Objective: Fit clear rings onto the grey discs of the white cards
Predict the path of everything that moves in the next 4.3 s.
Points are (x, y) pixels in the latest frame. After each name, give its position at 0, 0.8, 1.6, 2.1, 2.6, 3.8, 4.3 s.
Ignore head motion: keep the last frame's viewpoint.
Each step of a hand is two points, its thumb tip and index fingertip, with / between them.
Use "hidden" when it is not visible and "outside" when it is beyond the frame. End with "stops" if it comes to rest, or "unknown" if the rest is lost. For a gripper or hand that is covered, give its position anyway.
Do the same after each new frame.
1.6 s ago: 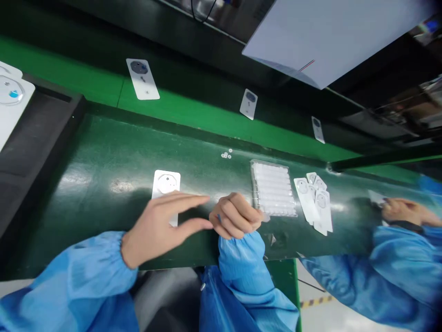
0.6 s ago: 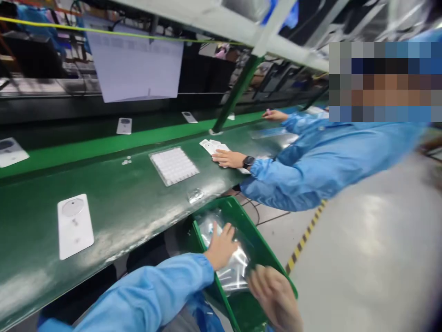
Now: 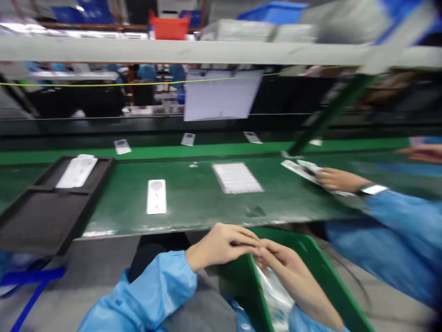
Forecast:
white card with grey disc: (157, 196) (157, 196) (157, 196) (154, 188) (150, 180) stops
white card with grey disc: (122, 146) hidden (73, 177) hidden hidden (65, 186) (65, 186)
small clear ring: hidden hidden (161, 194) hidden hidden (155, 176) (154, 176)

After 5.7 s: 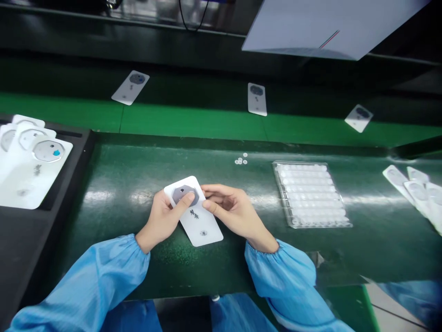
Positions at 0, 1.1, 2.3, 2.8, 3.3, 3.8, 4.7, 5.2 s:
white card with grey disc: (194, 212) (55, 83) stops
white card with grey disc: (131, 87) (157, 72) (186, 208) (189, 211) (190, 211) (191, 211) (182, 210) (183, 210)
left hand: (195, 194)/(193, 200) (175, 121)/(171, 115) (198, 187)/(197, 176) (191, 185)/(199, 186) (186, 179)/(193, 174) (188, 178)/(193, 172) (183, 180)/(177, 158) (188, 177)/(185, 161)
right hand: (202, 204)/(195, 191) (197, 164)/(181, 162) (204, 192)/(192, 186) (201, 191)/(195, 191) (216, 183)/(213, 188) (391, 326)/(377, 314) (232, 146)/(233, 146) (233, 145)/(237, 141)

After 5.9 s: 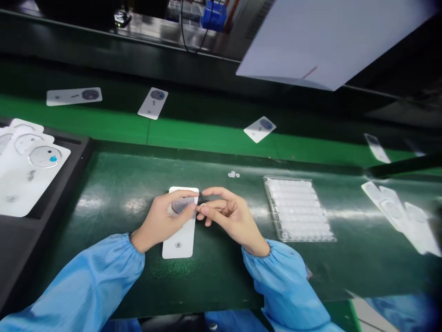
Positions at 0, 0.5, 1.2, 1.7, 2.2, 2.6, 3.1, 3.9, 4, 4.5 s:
white card with grey disc: (180, 223) (193, 224) (191, 228) (191, 227) (185, 225) (161, 105) (156, 104) stops
white card with grey disc: (153, 103) (153, 103) (153, 103) (153, 103) (153, 103) (153, 103) (135, 94) (194, 225) stops
left hand: (194, 205)/(197, 196) (204, 216)/(207, 204) (202, 217)/(192, 177) (201, 221)/(175, 171) (194, 200)/(176, 173) (136, 108)/(120, 95) (161, 134)/(158, 123) (195, 196)/(184, 182) (198, 199)/(188, 184) (191, 199)/(188, 182)
right hand: (202, 211)/(199, 199) (206, 210)/(202, 211) (203, 209)/(202, 215) (199, 208)/(201, 219) (196, 219)/(189, 216) (153, 132)/(161, 149) (181, 180)/(173, 177) (200, 205)/(198, 202) (205, 203)/(198, 197) (199, 202)/(190, 199)

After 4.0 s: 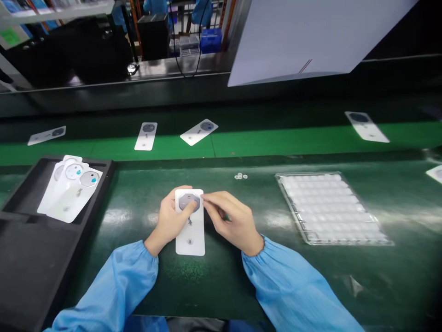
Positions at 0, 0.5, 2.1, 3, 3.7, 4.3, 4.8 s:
white card with grey disc: (190, 221) (192, 224) (195, 223) (189, 221) (200, 234) (199, 232) (196, 233)
small clear ring: hidden hidden hidden hidden (216, 220) (212, 218) (207, 213)
left hand: (200, 202)/(192, 190) (194, 202)/(193, 188) (192, 198)/(189, 183) (186, 199)/(175, 179) (215, 230)/(216, 216) (213, 226)/(212, 204) (209, 225)/(184, 182)

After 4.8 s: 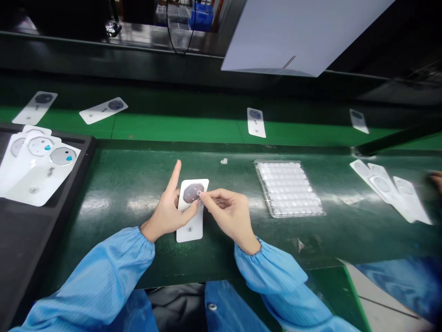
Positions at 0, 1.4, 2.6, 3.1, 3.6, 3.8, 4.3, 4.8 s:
white card with grey disc: (191, 210) (151, 87) stops
white card with grey disc: (104, 110) (64, 81) (177, 210) (176, 210) (178, 209) (179, 208) (178, 208) (180, 211)
small clear ring: hidden hidden hidden hidden hidden hidden (225, 160) (196, 195)
left hand: (201, 203)/(176, 163) (118, 90)/(117, 84) (176, 185)/(181, 192) (173, 179)/(182, 188) (175, 177)/(187, 182) (176, 176)/(186, 182) (176, 176)/(178, 169) (195, 198)/(198, 192)
right hand: (200, 194)/(200, 201) (178, 177)/(173, 177) (188, 192)/(181, 188) (200, 181)/(198, 187) (329, 279)/(337, 290) (271, 208)/(262, 202) (229, 156)/(227, 166) (197, 192)/(197, 203)

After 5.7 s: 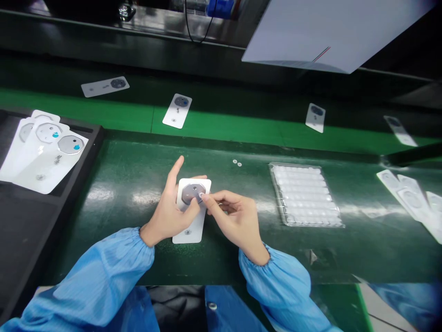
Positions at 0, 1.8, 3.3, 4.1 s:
white card with grey disc: (191, 210) (165, 107) stops
white card with grey disc: (178, 110) (148, 91) (182, 215) (189, 217)
left hand: (203, 198)/(180, 158) (167, 108)/(160, 102) (185, 193)/(192, 180) (188, 190)/(188, 175)
right hand: (202, 196)/(202, 206) (184, 158)/(181, 164) (196, 196)/(186, 193) (377, 321)/(353, 319)

